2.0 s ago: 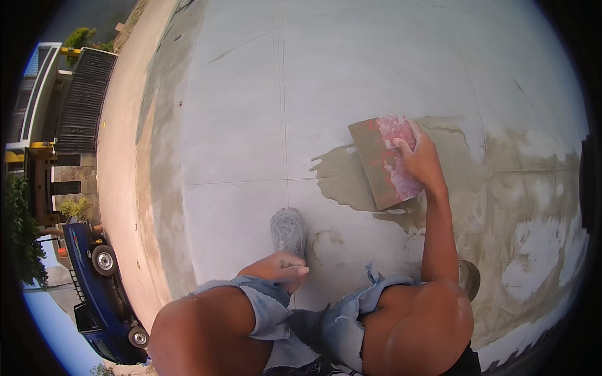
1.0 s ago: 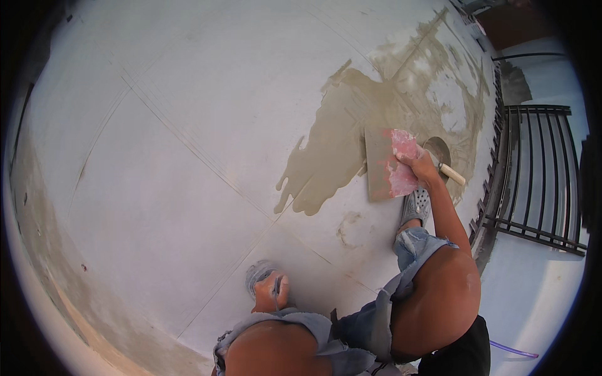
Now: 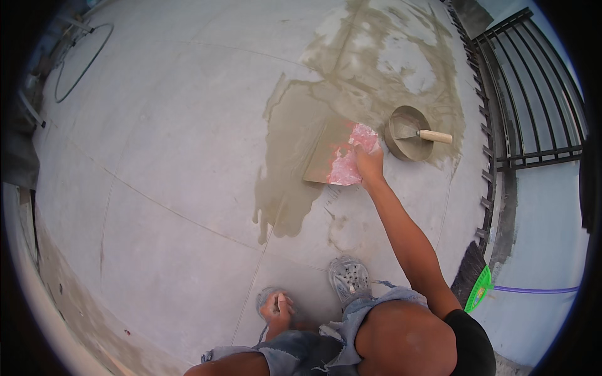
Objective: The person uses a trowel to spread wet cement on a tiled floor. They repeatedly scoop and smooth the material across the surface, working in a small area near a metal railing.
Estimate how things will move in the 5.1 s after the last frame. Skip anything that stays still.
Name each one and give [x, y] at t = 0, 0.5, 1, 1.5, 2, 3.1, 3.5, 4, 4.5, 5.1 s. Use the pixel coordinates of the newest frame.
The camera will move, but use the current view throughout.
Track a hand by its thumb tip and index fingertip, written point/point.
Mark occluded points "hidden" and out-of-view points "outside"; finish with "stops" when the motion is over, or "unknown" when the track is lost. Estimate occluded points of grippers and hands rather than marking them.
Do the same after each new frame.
pink rectangular cement scraper: [340, 152] [341, 136] [344, 111] [271, 117] [367, 108] [361, 165] [340, 191] [333, 203] [319, 218] [321, 221]
left hand: [282, 294]/[288, 293] [279, 294]/[284, 295] [282, 293]/[284, 291] [281, 290]/[283, 289] [284, 289]/[287, 289] [289, 286]/[290, 285] stops
right hand: [358, 147]/[365, 136] [358, 129]/[366, 120] [355, 101]/[364, 92] [275, 114]/[300, 96] [373, 102]/[383, 92] [365, 157]/[367, 137] [346, 185]/[346, 164] [335, 196]/[333, 174] [326, 208]/[319, 185] [327, 211]/[319, 189]

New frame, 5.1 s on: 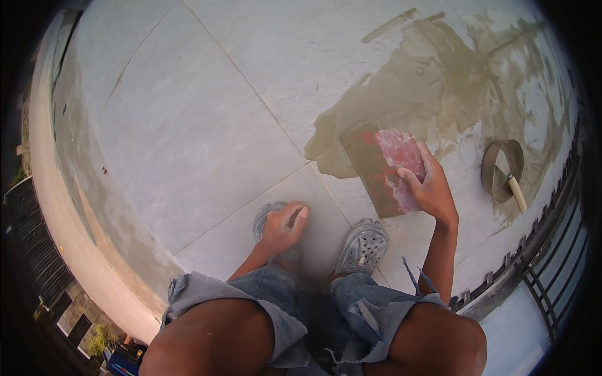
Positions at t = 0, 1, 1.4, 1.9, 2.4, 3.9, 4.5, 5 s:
pink rectangular cement scraper: [386, 173] [405, 177] [408, 175] [394, 204] [371, 187] [433, 142] [447, 142] [457, 107]
left hand: [303, 210]/[306, 208] [305, 210]/[306, 208] [305, 211]/[305, 210] [302, 212]/[305, 211] [300, 211]/[304, 209] [291, 207]/[295, 211] [291, 204]/[292, 209] [293, 202]/[295, 206]
right hand: [401, 169]/[407, 140] [420, 179]/[426, 153] [426, 189]/[423, 169] [401, 238]/[385, 224] [372, 220]/[358, 204] [434, 166]/[423, 151] [452, 168]/[444, 150] [464, 130]/[453, 114]

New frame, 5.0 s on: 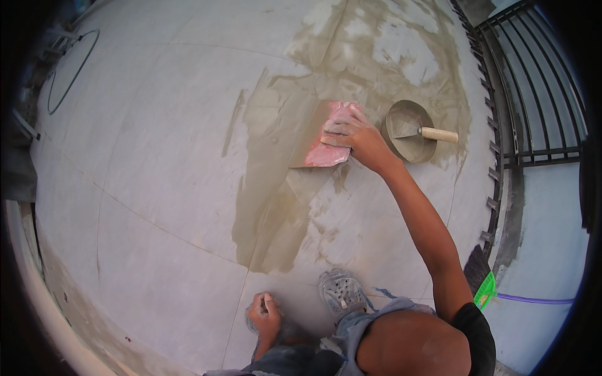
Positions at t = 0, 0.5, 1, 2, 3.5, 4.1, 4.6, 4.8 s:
pink rectangular cement scraper: [325, 134] [331, 127] [340, 103] [323, 81] [258, 188] [289, 203] [327, 200] [323, 201]
right hand: [346, 145]/[326, 143] [349, 137]/[330, 135] [355, 106]/[337, 102] [328, 80]/[330, 73] [283, 175]/[266, 175] [318, 200]/[303, 188] [335, 193]/[334, 181] [329, 198]/[326, 183]

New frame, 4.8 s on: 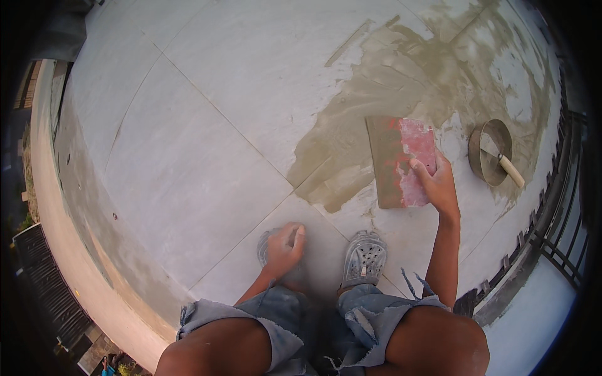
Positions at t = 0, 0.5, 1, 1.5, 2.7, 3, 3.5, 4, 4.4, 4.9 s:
pink rectangular cement scraper: [402, 162] [379, 173] [397, 167] [405, 195] [330, 221] [334, 214] [344, 183] [342, 195] [295, 206] [374, 164]
left hand: [301, 229]/[303, 229] [302, 230]/[303, 228] [300, 228]/[302, 230] [303, 229]/[304, 227] [266, 237]/[269, 213] [266, 239]/[266, 211] [270, 236]/[270, 211] [268, 238]/[268, 211] [265, 241]/[266, 213] [269, 238]/[271, 212]
right hand: [410, 162]/[412, 148] [395, 170]/[393, 154] [412, 170]/[413, 158] [427, 207]/[412, 189] [332, 245]/[319, 224] [337, 235]/[323, 213] [359, 174]/[359, 162] [356, 199]/[356, 184] [312, 217]/[312, 201] [388, 158]/[388, 146]

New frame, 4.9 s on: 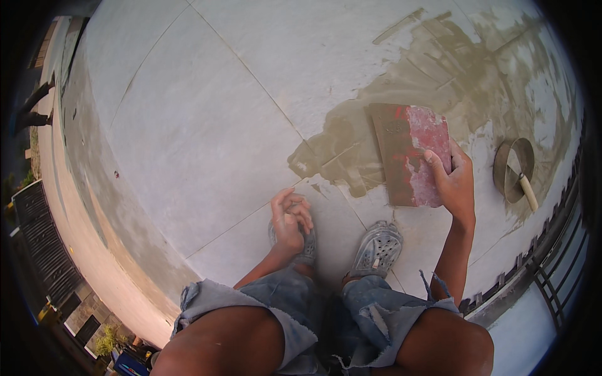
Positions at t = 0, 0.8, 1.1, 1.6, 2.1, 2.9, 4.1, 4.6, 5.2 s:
pink rectangular cement scraper: [411, 155] [391, 145] [371, 163] [365, 167] [386, 156] [402, 154] [390, 150] [393, 153] [339, 185]
left hand: [287, 216]/[290, 187] [307, 204]/[312, 203] [300, 206]/[308, 203] [292, 211]/[304, 203] [293, 209]/[306, 203] [295, 207]/[309, 202] [296, 206]/[309, 200] [296, 206]/[309, 200] [282, 209]/[296, 197]
right hand: [427, 152]/[427, 139] [410, 137]/[409, 121] [382, 165]/[383, 153] [382, 169]/[383, 156] [406, 151]/[405, 134] [421, 150]/[420, 131] [403, 143]/[403, 129] [412, 146]/[413, 131] [358, 206]/[356, 183]

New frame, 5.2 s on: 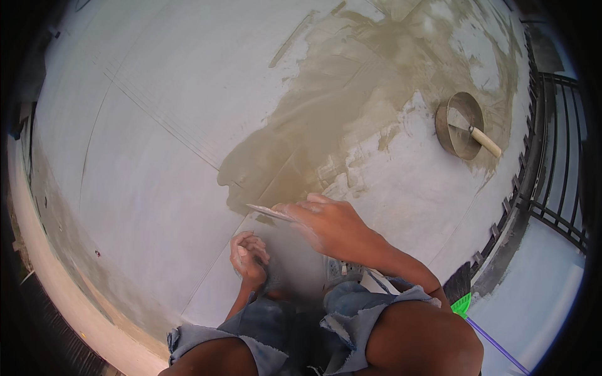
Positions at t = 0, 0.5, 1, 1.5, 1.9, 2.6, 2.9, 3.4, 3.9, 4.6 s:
pink rectangular cement scraper: [273, 213] [396, 152] [372, 119] [376, 117] [392, 146] [395, 130] [356, 119] [374, 54] [396, 50] [434, 78]
right hand: [298, 226]/[288, 206] [412, 151]/[415, 137] [388, 120]/[402, 108] [392, 117]/[400, 106] [412, 147]/[415, 141] [406, 127]/[417, 111] [346, 140]/[334, 99] [353, 60]/[357, 29] [381, 52]/[381, 25] [439, 66]/[441, 60]

